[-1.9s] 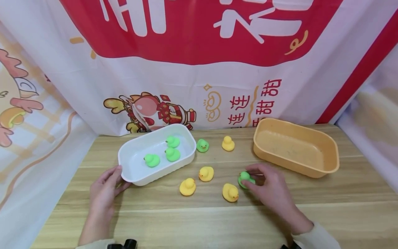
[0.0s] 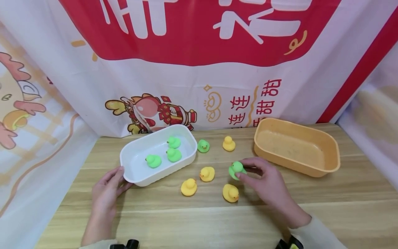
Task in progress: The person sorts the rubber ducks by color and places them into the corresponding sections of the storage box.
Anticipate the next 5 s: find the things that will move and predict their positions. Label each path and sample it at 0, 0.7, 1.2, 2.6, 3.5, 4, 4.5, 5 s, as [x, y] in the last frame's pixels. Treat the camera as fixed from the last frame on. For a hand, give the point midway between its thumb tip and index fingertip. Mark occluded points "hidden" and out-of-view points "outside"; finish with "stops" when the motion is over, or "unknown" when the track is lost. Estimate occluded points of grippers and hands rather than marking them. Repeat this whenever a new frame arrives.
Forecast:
green rubber duck: [237, 170] [227, 160] [194, 158] [145, 167] [145, 171] stops
right hand: [234, 169] [223, 158] [190, 155] [141, 165] [144, 169] [142, 170] [140, 157] [173, 147]

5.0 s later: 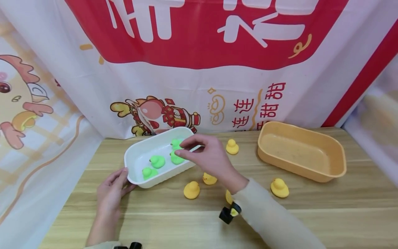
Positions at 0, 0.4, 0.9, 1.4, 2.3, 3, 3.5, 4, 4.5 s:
green rubber duck: [206, 147] [206, 147] [206, 147] [206, 148] [205, 149] [206, 143] [204, 140] [190, 143] [189, 149]
right hand: [176, 149] [201, 152] [208, 146] [205, 145] [201, 147] [204, 142] [203, 139] [188, 141] [184, 146]

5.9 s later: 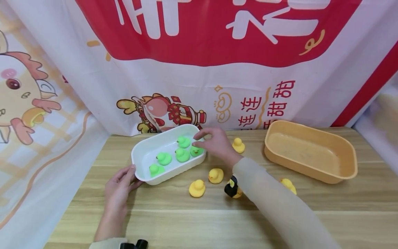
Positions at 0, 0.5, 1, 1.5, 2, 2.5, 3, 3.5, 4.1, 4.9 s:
left hand: [132, 165] [133, 165] [134, 165] [134, 164] [130, 160] [148, 140] [210, 144] [283, 178] [288, 186] [282, 175]
right hand: [191, 141] [214, 143] [244, 155] [273, 160] [349, 143] [356, 144] [346, 150] [346, 150] [346, 150] [342, 152]

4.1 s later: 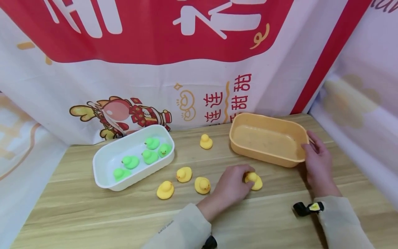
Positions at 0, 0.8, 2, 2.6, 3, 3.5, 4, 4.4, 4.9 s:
yellow rubber duck: [254, 181] [246, 172] [251, 137] [251, 139] [252, 140] [249, 142] stops
left hand: [251, 177] [243, 167] [245, 136] [245, 138] [248, 136] [234, 124] [212, 131] [202, 134] [203, 139]

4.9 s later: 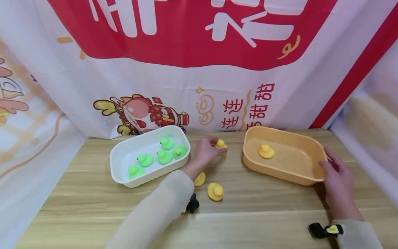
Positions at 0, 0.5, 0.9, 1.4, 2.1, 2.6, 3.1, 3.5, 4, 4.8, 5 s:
yellow rubber duck: [221, 147] [222, 147] [223, 149] [224, 150] [228, 143] [258, 131] [281, 152] [293, 160] [297, 162] [295, 168] [297, 169]
left hand: [219, 144] [218, 145] [217, 144] [219, 147] [224, 140] [253, 129] [278, 149] [288, 158] [293, 160] [288, 167] [290, 168]

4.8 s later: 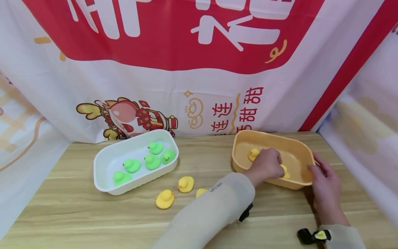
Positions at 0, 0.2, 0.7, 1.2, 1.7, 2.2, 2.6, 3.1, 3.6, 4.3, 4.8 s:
yellow rubber duck: [201, 194] [201, 194] [201, 194] [201, 194] [201, 194] [201, 194] [206, 200] [205, 199] [206, 202] [210, 196] [213, 163]
left hand: [277, 170] [279, 172] [283, 165] [273, 158] [238, 171] [209, 185] [208, 195] [206, 198] [207, 202] [211, 193] [213, 160]

